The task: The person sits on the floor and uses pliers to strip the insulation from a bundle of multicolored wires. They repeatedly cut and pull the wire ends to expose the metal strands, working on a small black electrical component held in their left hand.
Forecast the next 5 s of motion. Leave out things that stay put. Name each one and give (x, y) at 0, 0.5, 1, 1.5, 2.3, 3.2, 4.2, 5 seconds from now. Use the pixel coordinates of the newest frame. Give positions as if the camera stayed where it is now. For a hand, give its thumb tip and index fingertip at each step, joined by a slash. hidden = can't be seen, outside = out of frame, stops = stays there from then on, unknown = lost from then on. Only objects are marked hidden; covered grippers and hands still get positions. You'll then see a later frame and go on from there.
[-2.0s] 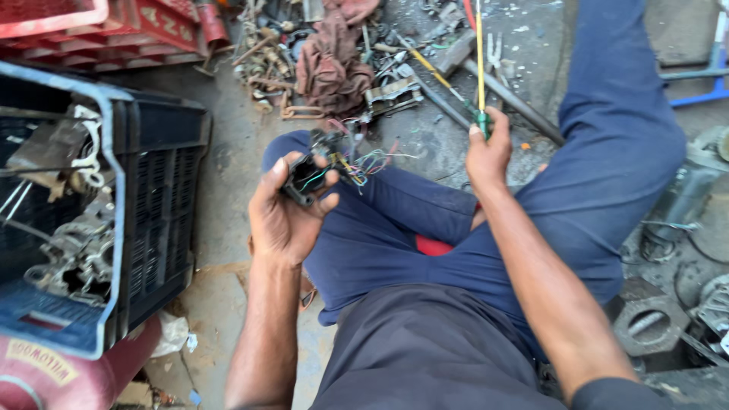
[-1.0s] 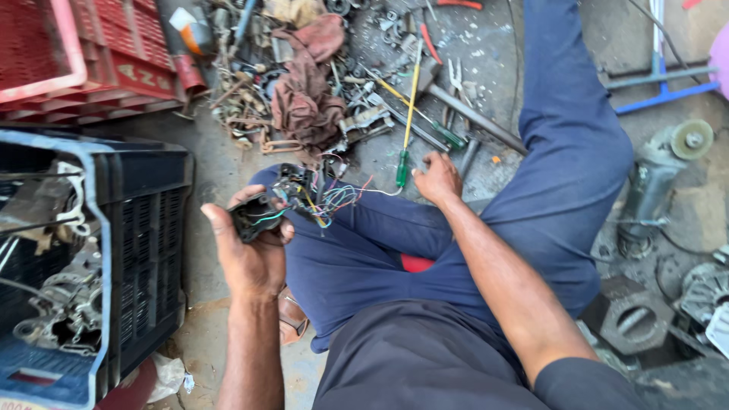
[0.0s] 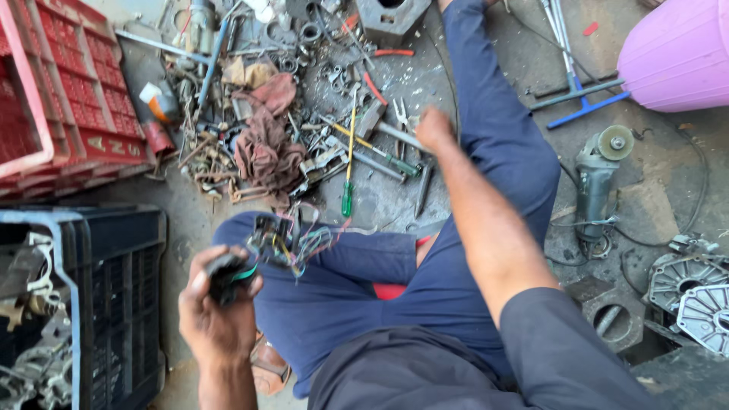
long-nose pliers: (402, 123) (400, 122) (396, 96) (384, 108) (308, 228) (318, 246) (311, 265) (312, 266)
black plastic switch housing: (229, 278) (235, 272) (237, 287) (248, 305) (313, 263) (315, 262) (320, 273) (317, 272)
multicolored wire bundle with black switch: (285, 241) (291, 232) (289, 248) (293, 272) (294, 232) (343, 268) (349, 284) (348, 286)
left hand: (196, 278)/(221, 252) (206, 272)/(230, 249) (209, 288)/(228, 261) (225, 306)/(236, 279) (334, 252)/(321, 245) (335, 252)/(337, 244) (338, 264)/(347, 256) (353, 280)/(342, 256)
right hand: (417, 123)/(422, 114) (400, 140)/(413, 134) (402, 105)/(413, 103) (396, 123)/(392, 99) (341, 176)/(314, 159) (350, 198)/(339, 171) (344, 209)/(319, 188) (337, 202)/(316, 185)

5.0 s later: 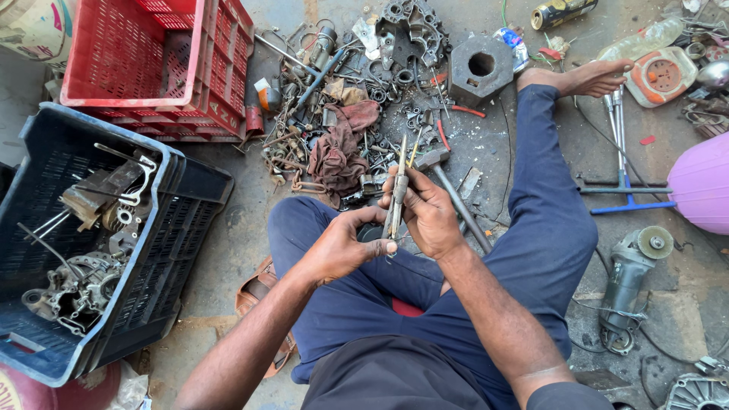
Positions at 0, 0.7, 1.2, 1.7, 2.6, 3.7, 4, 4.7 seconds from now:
long-nose pliers: (398, 194) (393, 196) (390, 200) (387, 200) (401, 205) (376, 246) (371, 244) (364, 243)
black plastic switch housing: (369, 233) (365, 248) (364, 246) (359, 234) (364, 232) (326, 214) (327, 217) (330, 221)
multicolored wire bundle with black switch: (390, 255) (401, 247) (397, 247) hidden hidden (368, 216) stops
left hand: (397, 249)/(393, 231) (383, 222)/(399, 224) (385, 230)/(392, 232) (381, 235)/(377, 235) (388, 240)/(385, 234) (309, 193)/(329, 190) (314, 195)/(335, 198) (318, 198)/(340, 200)
right hand: (405, 187)/(393, 169) (400, 193)/(388, 175) (395, 197)/(384, 177) (396, 196)/(395, 174) (405, 216)/(381, 199) (380, 266)/(373, 241) (387, 260)/(379, 231) (386, 255)/(374, 227)

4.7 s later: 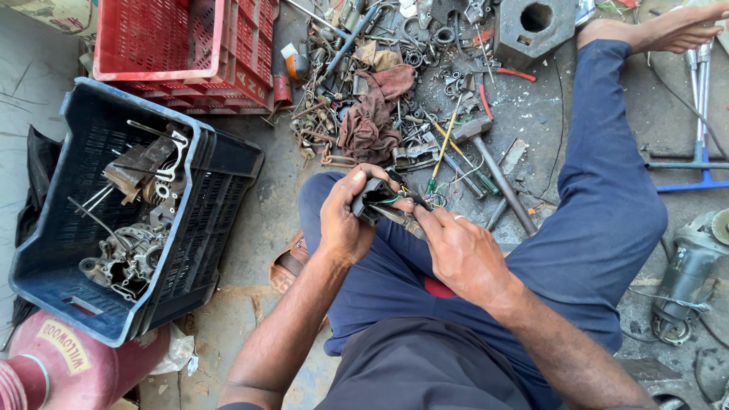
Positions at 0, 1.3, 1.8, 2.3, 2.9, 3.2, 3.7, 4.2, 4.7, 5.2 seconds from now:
long-nose pliers: (408, 222) (400, 230) (400, 233) (392, 227) (396, 230) (394, 233) (399, 220) (445, 217) (463, 190) (467, 192)
black plastic switch housing: (371, 200) (372, 193) (363, 189) (368, 192) (386, 192) (381, 198) (349, 179) (343, 182) (366, 203) (384, 205)
multicolored wire bundle with black switch: (410, 197) (408, 212) (397, 206) (393, 188) (410, 185) (407, 189) (403, 184) (414, 175) stops
left hand: (359, 176)/(382, 177) (356, 148)/(381, 171) (333, 143)/(368, 159) (334, 151)/(380, 167) (378, 176)/(395, 170) (373, 166)/(395, 181) (310, 146)/(346, 147) (307, 160)/(336, 156) (338, 194)/(375, 172) (409, 225)/(384, 181)
right hand: (432, 236)/(420, 205) (394, 245)/(396, 253) (399, 255)/(392, 253) (395, 246)/(395, 229) (394, 249)/(394, 244) (387, 247)/(382, 252) (405, 239)/(388, 243) (446, 228)/(439, 221) (462, 200)/(457, 192) (463, 200)/(458, 195)

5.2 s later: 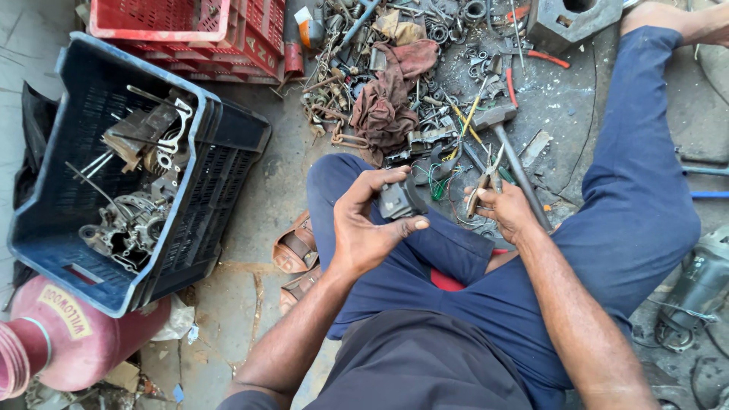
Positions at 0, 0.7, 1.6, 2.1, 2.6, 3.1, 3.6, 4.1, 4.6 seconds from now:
long-nose pliers: (486, 182) (489, 184) (499, 180) (511, 176) (514, 173) (521, 176) (521, 185) (528, 178) (528, 188)
black plastic switch housing: (400, 199) (418, 213) (421, 61) stops
multicolored wire bundle with black switch: (427, 165) (427, 165) (427, 165) (456, 182) (467, 161) (499, 192) (513, 206) (516, 193) (543, 188)
left hand: (427, 225)/(403, 176) (413, 209)/(423, 196) (414, 177)/(419, 165) (456, 188)/(435, 170) (451, 173)/(445, 162) (477, 225)/(475, 186) (491, 199)/(498, 148) (496, 176)/(493, 167) (479, 155)/(478, 143)
right hand: (481, 191)/(477, 185) (487, 193)/(482, 188) (495, 189)/(489, 182) (502, 187)/(502, 180) (501, 184)/(501, 178) (493, 194)/(503, 180) (491, 205)/(500, 179) (508, 187)/(511, 176) (495, 193)/(518, 179)

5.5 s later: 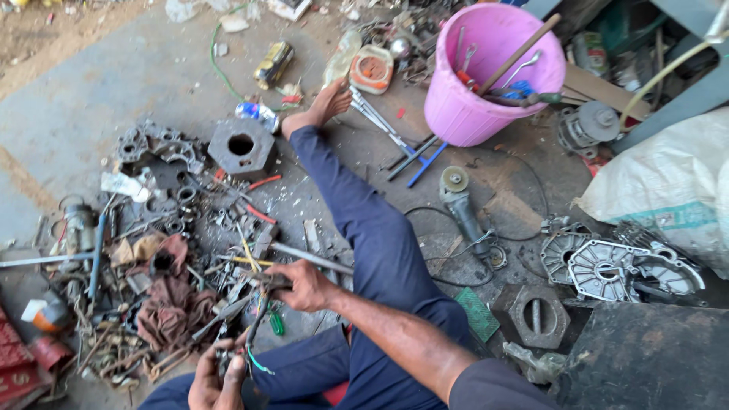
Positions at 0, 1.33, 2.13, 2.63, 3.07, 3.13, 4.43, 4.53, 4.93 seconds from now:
long-nose pliers: (269, 280) (257, 288) (255, 270) (261, 267) (246, 286) (241, 294) (231, 361) stops
multicolored wire bundle with black switch: (245, 339) hidden hidden (205, 321) (189, 322) (182, 328) (181, 360) stops
right hand: (270, 296)/(262, 281) (248, 308)/(255, 279) (249, 292)/(253, 265) (257, 301)/(257, 281) (245, 307)/(232, 289) (240, 316)/(225, 299) (237, 373)/(218, 364) (235, 371)/(219, 360) (234, 369)/(216, 356)

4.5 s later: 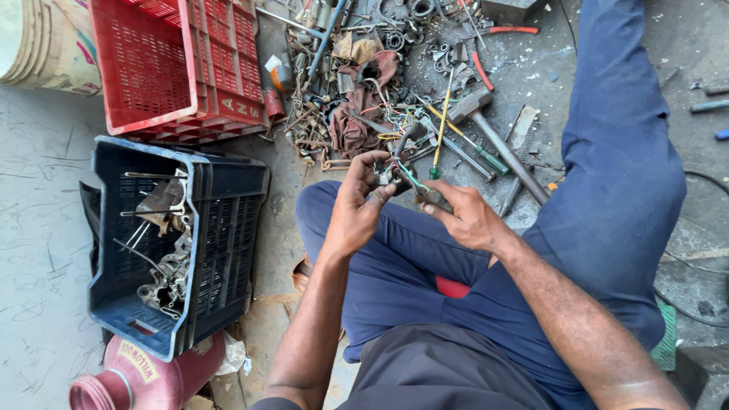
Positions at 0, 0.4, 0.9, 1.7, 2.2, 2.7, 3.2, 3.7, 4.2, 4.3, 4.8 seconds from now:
long-nose pliers: (429, 197) (431, 196) (429, 192) (421, 205) (424, 214) (431, 214) (427, 215) (426, 214) (427, 210) (426, 210) (429, 204)
multicolored wire bundle with black switch: (394, 171) (397, 175) (398, 175) (402, 179) (408, 182) (414, 184) (404, 182) (390, 182) (388, 181) (387, 186) (390, 195)
left hand: (396, 186)/(388, 157) (396, 188)/(386, 159) (405, 191)/(398, 164) (363, 162)/(394, 171) (374, 149)/(405, 173) (421, 190)/(410, 168) (412, 191)/(396, 170) (406, 180)/(393, 156) (394, 170)/(374, 165) (387, 175)/(374, 157) (391, 177)/(378, 154)
right hand: (427, 209)/(419, 189) (428, 207)/(419, 184) (426, 203)/(427, 181) (416, 218)/(419, 224) (429, 224)/(416, 234) (433, 223)/(419, 228) (420, 229)/(414, 229) (421, 228)/(414, 229) (424, 224)/(409, 215) (424, 223)/(410, 215) (425, 216)/(423, 213)

